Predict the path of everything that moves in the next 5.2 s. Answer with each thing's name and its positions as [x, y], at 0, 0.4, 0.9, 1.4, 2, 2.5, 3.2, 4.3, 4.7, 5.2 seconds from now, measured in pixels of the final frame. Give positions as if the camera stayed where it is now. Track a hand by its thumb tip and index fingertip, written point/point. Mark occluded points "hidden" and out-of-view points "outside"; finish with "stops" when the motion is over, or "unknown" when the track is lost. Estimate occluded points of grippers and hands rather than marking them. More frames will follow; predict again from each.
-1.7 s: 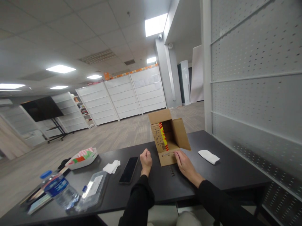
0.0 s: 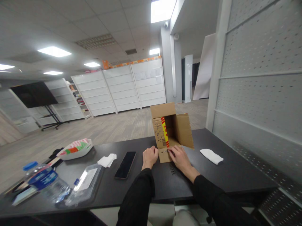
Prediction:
right hand: [170, 151]/[168, 151] [171, 151]/[169, 151] [172, 151]/[171, 153] [173, 154]/[170, 154] [176, 173]/[167, 167] [172, 172]/[167, 168] [172, 151]/[169, 152] [173, 149]/[171, 147] [173, 149]/[171, 149] [174, 151]/[171, 150]

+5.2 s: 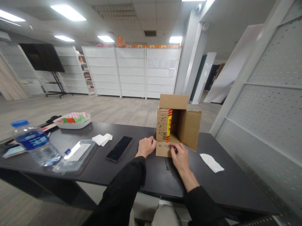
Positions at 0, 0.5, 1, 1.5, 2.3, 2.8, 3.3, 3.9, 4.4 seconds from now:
small black screw: [168, 165] hidden hidden hidden hidden hidden hidden [169, 154] [175, 144]
right hand: [173, 147]/[170, 146] [172, 150]/[169, 149] [169, 163]/[163, 163] [169, 164]/[164, 163] [167, 166]/[164, 166] [165, 168]/[162, 165] [164, 166]/[162, 165] [171, 155]/[168, 156] [179, 144]/[176, 144]

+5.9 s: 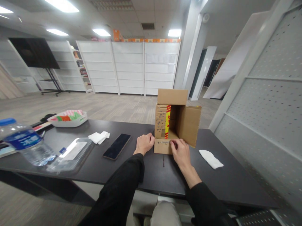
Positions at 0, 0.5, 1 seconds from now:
right hand: [172, 142]/[171, 142] [173, 143]/[171, 143] [167, 154]/[164, 154]

